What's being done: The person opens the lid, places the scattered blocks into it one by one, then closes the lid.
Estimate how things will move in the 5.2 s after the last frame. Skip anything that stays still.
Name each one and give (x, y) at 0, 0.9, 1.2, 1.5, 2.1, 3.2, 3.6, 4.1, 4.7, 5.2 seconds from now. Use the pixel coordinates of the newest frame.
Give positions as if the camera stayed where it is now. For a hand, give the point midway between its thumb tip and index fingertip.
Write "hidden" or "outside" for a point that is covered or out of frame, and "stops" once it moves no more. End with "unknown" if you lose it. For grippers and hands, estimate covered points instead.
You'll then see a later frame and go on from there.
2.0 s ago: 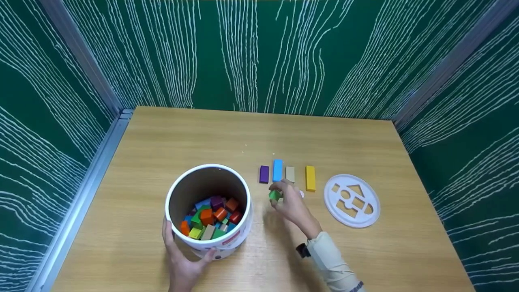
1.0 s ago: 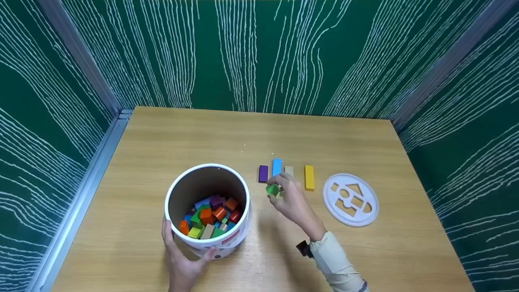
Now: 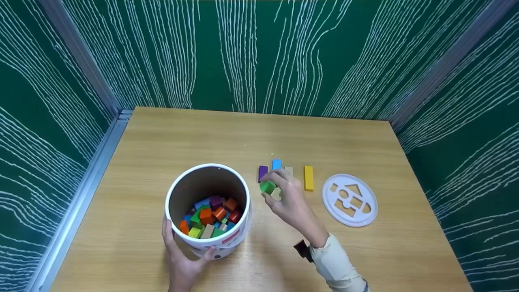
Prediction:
green wooden cube: (267, 187) (252, 191) (249, 192) (244, 194) (227, 218) stops
right hand: (272, 187) (256, 191) (253, 193) (248, 193) (237, 200) (245, 201) (257, 191) (266, 188) (276, 184) (282, 185)

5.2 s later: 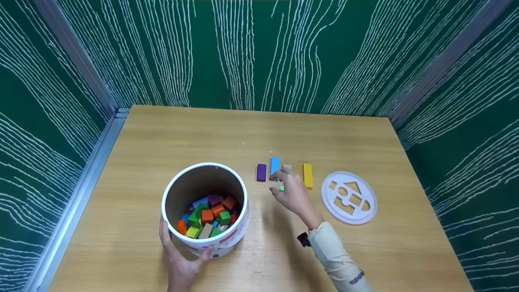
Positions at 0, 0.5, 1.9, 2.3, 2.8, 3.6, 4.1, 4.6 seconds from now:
light green wooden block: (282, 189) (282, 189) (282, 195) (282, 196) (279, 198) stops
right hand: (280, 183) (285, 184) (293, 194) (292, 196) (289, 198) (286, 200) stops

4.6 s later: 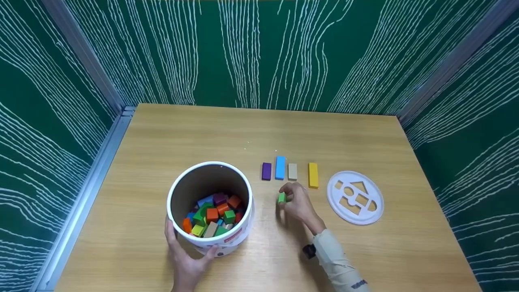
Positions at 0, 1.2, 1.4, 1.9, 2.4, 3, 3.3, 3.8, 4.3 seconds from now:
light green wooden block: (281, 198) (281, 192) (281, 191) (279, 189) (277, 189) (273, 188) (270, 189) (262, 190) (251, 192)
right hand: (290, 196) (289, 191) (289, 190) (286, 189) (283, 189) (280, 189) (277, 190) (268, 190) (256, 193)

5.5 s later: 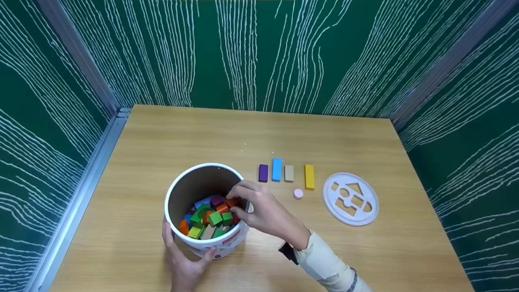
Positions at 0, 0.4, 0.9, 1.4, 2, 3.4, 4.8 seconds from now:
right hand: (239, 204) (248, 200) (261, 194) (278, 192) (294, 191) (306, 199) (305, 197)

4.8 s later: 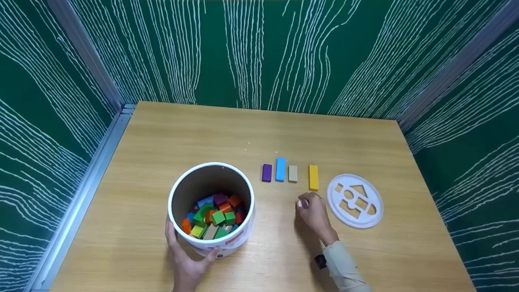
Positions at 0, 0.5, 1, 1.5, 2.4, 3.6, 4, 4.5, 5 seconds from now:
pink wooden cylinder: (302, 204) (300, 198) (300, 197) (298, 196) (295, 194) (273, 193) (262, 196) (249, 199) (243, 202)
right hand: (309, 199) (310, 195) (308, 194) (306, 194) (300, 193) (279, 193) (268, 194) (255, 199) (248, 201)

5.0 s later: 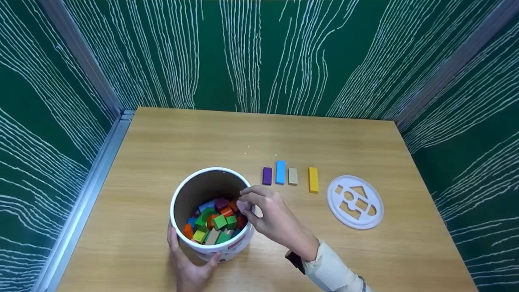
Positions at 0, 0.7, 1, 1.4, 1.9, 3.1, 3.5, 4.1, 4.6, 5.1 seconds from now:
right hand: (250, 205) (245, 211) (248, 206) (260, 197) (270, 188) (278, 181) (277, 181) (273, 184) (274, 189) (276, 188)

